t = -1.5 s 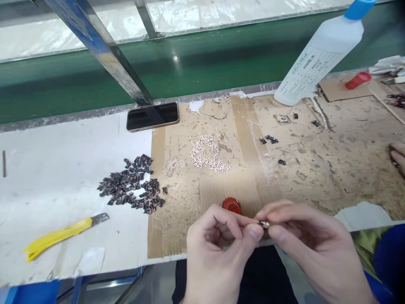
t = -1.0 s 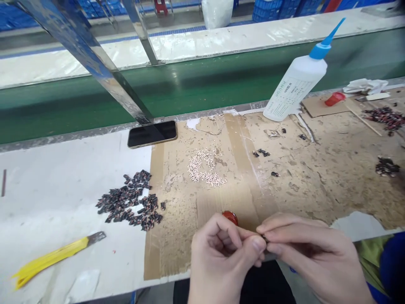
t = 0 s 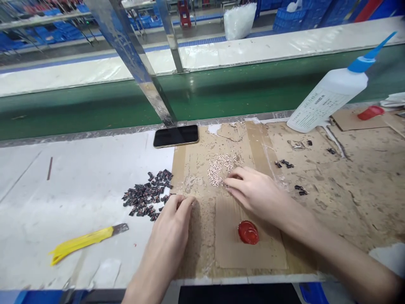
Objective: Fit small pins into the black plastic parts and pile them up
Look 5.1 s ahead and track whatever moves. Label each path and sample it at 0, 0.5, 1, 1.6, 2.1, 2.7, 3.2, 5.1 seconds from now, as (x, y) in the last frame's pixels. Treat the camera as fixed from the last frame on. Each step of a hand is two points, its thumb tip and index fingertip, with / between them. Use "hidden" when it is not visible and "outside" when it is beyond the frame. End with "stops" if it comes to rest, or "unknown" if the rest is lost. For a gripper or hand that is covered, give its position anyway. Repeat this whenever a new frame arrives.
small black plastic part: hidden hidden hidden (257, 234) (243, 245) (227, 257) (250, 256) hidden
tiny copper pin: hidden hidden (263, 207) (270, 232) (270, 285) (256, 241) (272, 248) hidden
left hand: (184, 208)/(194, 201) (204, 211)/(211, 208) (251, 221)/(264, 223) (263, 232)/(268, 242) (286, 293)/(268, 292) (232, 258)/(228, 256) (244, 255)/(251, 255) (184, 205)/(184, 195)
right hand: (231, 186)/(226, 189) (232, 182)/(227, 186) (259, 208)/(259, 201) (270, 235)/(272, 232) (276, 279)/(271, 290) (263, 240)/(259, 241) (272, 244)/(271, 253) unknown

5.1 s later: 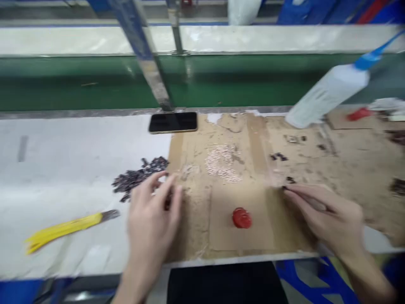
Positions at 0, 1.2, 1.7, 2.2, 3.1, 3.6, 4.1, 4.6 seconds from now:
small black plastic part: hidden (209, 193) (276, 205) hidden hidden hidden (209, 212) (234, 222)
tiny copper pin: hidden hidden (303, 214) (295, 216) (273, 210) (260, 226) (255, 226) (274, 231)
left hand: (187, 189)/(186, 180) (202, 195)/(198, 195) (262, 211)/(276, 210) (280, 220)/(292, 220) (261, 210)/(272, 215) (236, 221)/(238, 224) (215, 219)/(217, 211) (238, 226)/(243, 223)

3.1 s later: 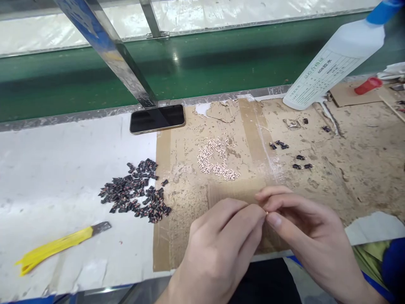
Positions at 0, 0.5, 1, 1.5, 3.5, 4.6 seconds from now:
small black plastic part: hidden hidden (209, 220) (236, 232) hidden (299, 163)
tiny copper pin: (266, 214) (255, 227) (250, 227) (269, 235) hidden hidden
left hand: (253, 215)/(266, 220) (228, 227)/(229, 233) (206, 227)/(206, 219) (230, 233)/(234, 231) (168, 185)/(175, 175) (176, 190)/(177, 188)
right hand: (264, 213)/(265, 219) (260, 228)/(255, 231) (259, 230)/(250, 230) (269, 234)/(268, 242) unknown

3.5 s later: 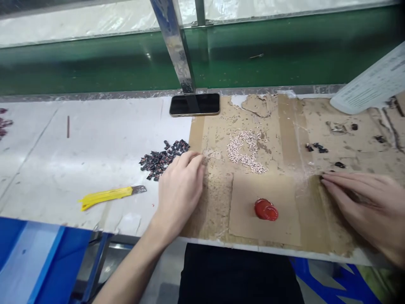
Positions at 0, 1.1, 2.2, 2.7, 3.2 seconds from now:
tiny copper pin: hidden hidden (297, 211) (292, 223) (276, 220)
left hand: (200, 165)/(205, 158) (213, 168)/(215, 166) (283, 208)/(298, 215) (245, 215)/(251, 215) (230, 208)/(242, 205)

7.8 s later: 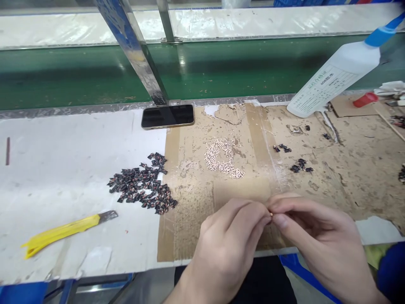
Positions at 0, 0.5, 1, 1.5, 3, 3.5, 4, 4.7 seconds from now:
small black plastic part: hidden (226, 223) (216, 230) (266, 220) (294, 231) (298, 236) (294, 166) hidden
tiny copper pin: (271, 215) (270, 225) (253, 223) (298, 222) (299, 232) hidden hidden hidden
left hand: (259, 216)/(270, 222) (235, 224)/(234, 222) (218, 232)/(218, 227) (268, 221)/(273, 217) (291, 228)/(287, 231) (296, 240)/(282, 216) (172, 208)/(179, 200) (169, 224)/(186, 219)
right hand: (269, 215)/(271, 217) (272, 225)/(269, 228) (263, 226)/(254, 221) (295, 221)/(292, 225) (292, 236)/(302, 233) unknown

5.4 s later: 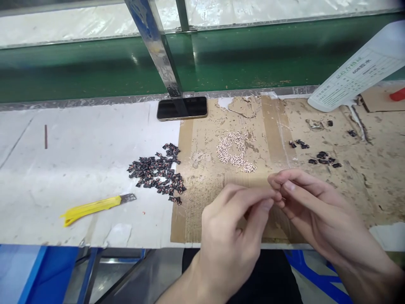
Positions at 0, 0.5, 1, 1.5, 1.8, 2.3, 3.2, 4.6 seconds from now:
small black plastic part: hidden hidden hidden hidden (266, 208) (226, 206) (271, 225) (279, 225)
tiny copper pin: hidden (289, 199) (285, 199) (280, 207) (282, 218) (267, 215) (285, 229) hidden
left hand: (262, 200)/(275, 196) (274, 204)/(286, 203) (272, 201)/(284, 201) (264, 204)/(276, 205) (268, 218)/(280, 217) (229, 207)/(231, 203) (270, 221)/(272, 220) (281, 221)/(270, 221)
right hand: (281, 183)/(274, 183) (287, 201)/(285, 192) (284, 196)/(283, 192) (274, 205)/(274, 204) (278, 214)/(279, 218) (273, 216)/(272, 219) (285, 228)/(284, 231) (279, 230)/(281, 228)

